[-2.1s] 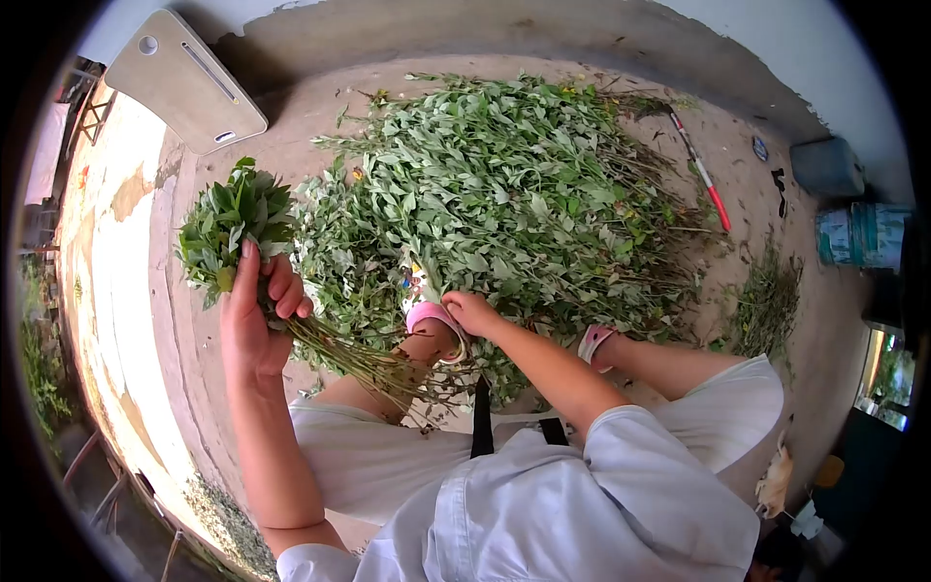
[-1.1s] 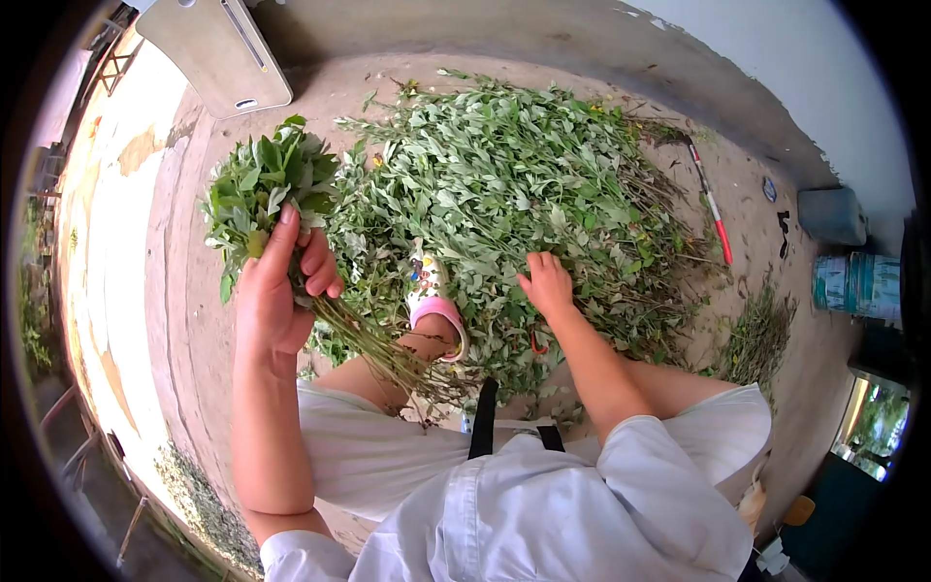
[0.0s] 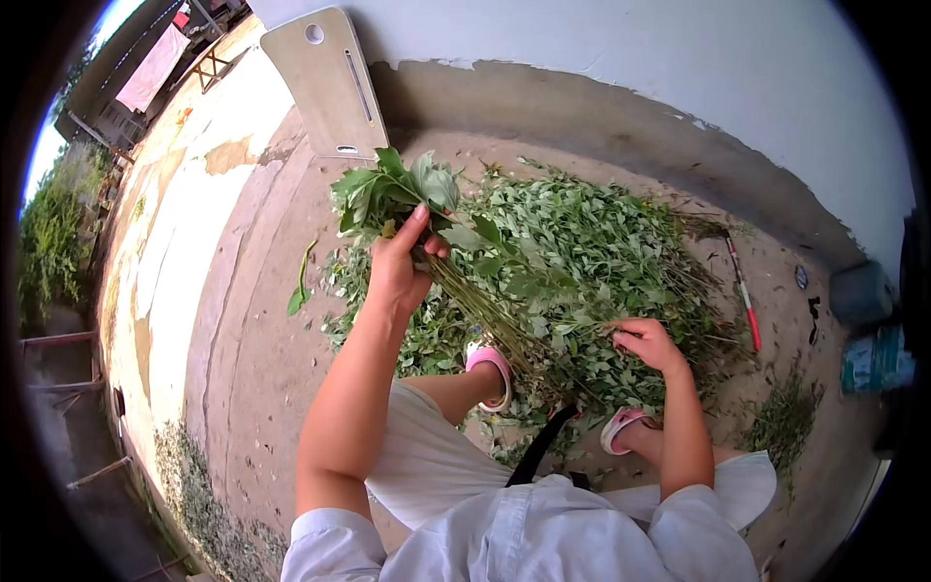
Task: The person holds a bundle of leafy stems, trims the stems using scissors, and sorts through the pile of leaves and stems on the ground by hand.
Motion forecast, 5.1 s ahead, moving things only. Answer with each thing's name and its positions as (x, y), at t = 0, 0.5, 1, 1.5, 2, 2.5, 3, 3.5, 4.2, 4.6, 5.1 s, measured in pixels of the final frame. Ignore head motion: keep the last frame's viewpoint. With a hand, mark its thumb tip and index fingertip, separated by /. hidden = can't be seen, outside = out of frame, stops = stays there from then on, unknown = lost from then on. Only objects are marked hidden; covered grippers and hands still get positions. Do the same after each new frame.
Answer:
bundle of leafy stems: (407, 218) (420, 237) (355, 243) (336, 246) (342, 248) (430, 246) (426, 243) (433, 237) (437, 234) (437, 235) (459, 218)
long leafy stem: (512, 262) (474, 273) (472, 308) (487, 303) (497, 341) hidden hidden hidden hidden hidden hidden
long leafy stem: hidden hidden hidden hidden hidden hidden hidden hidden (561, 281) (603, 241) (554, 252)
left hand: (421, 207)/(423, 210) (436, 273)/(436, 241) (360, 242)/(373, 243) (329, 239)/(342, 244) (337, 234)/(344, 241) (435, 238)/(442, 246) (429, 237)/(434, 246) (445, 232)/(446, 244) (453, 233)/(451, 248) (469, 235)/(471, 246) (497, 222)/(498, 238)
right hand: (619, 338)/(614, 333) (468, 281)/(465, 252) (563, 357)/(568, 338) (629, 320)/(629, 318) (634, 373)/(623, 379) (519, 364)/(529, 352) (621, 341)/(629, 331) (583, 308)/(593, 305) (572, 306)/(575, 303) (605, 256)/(599, 260) (550, 274)/(545, 254)

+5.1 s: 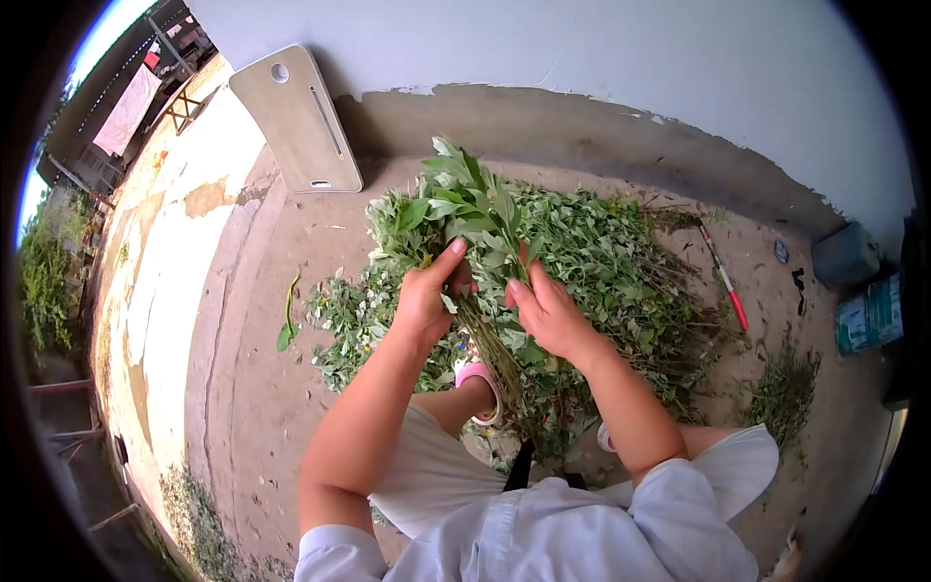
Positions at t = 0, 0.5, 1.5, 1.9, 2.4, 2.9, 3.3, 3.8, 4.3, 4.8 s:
bundle of leafy stems: (422, 242) (438, 246) (396, 251) (395, 253) (366, 253) (341, 249) (362, 256) (356, 261) (376, 265) (378, 260)
long leafy stem: (515, 262) (509, 269) (489, 327) (490, 334) (470, 332) (466, 323) (480, 317) (489, 325) (459, 396) hidden
left hand: (457, 240)/(461, 255) (473, 275)/(473, 279) (414, 255)/(422, 248) (414, 253)/(421, 251) (382, 252)/(388, 250) (354, 250)/(362, 247) (373, 253)/(381, 254) (366, 253)/(376, 260) (379, 257)/(396, 269) (383, 262)/(395, 262)
right hand: (513, 283)/(508, 265) (502, 278)/(503, 274) (541, 348)/(523, 309) (520, 347)/(501, 321) (578, 288)/(573, 292) (509, 364)/(522, 366) (568, 309)/(537, 321) (583, 347)/(571, 352) (561, 395)/(561, 396) (616, 304)/(618, 286)

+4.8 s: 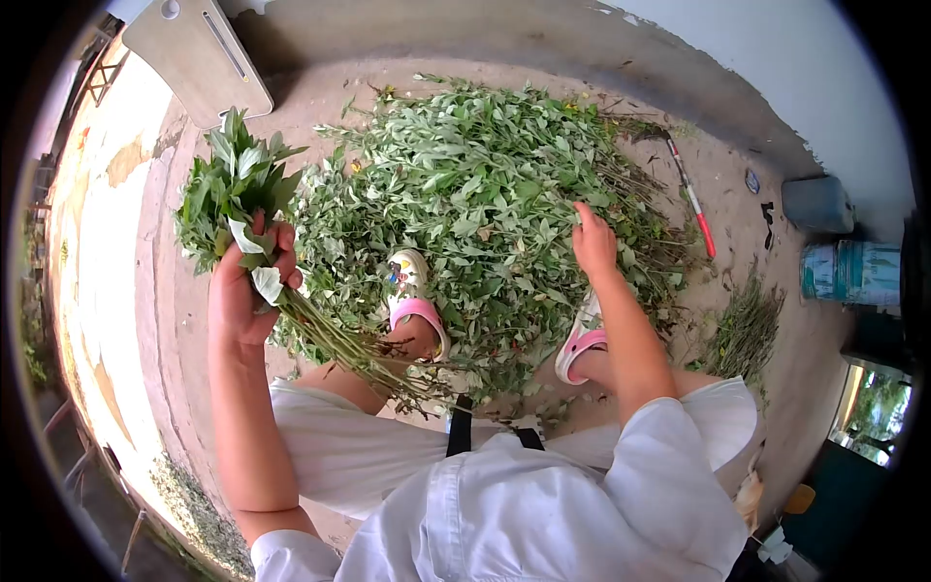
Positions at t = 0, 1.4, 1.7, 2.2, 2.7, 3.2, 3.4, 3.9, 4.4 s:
bundle of leafy stems: (244, 221) (288, 197) (294, 181) (271, 200) (250, 220) (244, 226) (260, 226) (251, 223) (226, 211)
long leafy stem: hidden (613, 183) (573, 126) (389, 253) (367, 249) (403, 280) (424, 299) (456, 276) (426, 239)
left hand: (251, 222)/(269, 217) (301, 206)/(314, 193) (330, 187)/(349, 182) (328, 214)/(334, 197) (306, 262)/(341, 200) (298, 238)/(309, 237) (310, 237)/(326, 238) (293, 241)/(309, 232) (266, 208)/(280, 221)
right hand: (576, 227)/(579, 205) (636, 194)/(621, 207) (605, 177)/(598, 204) (418, 283)/(415, 257) (367, 266)/(368, 234) (416, 276)/(431, 264) (438, 298)/(442, 272) (495, 252)/(500, 270) (443, 265)/(448, 260)

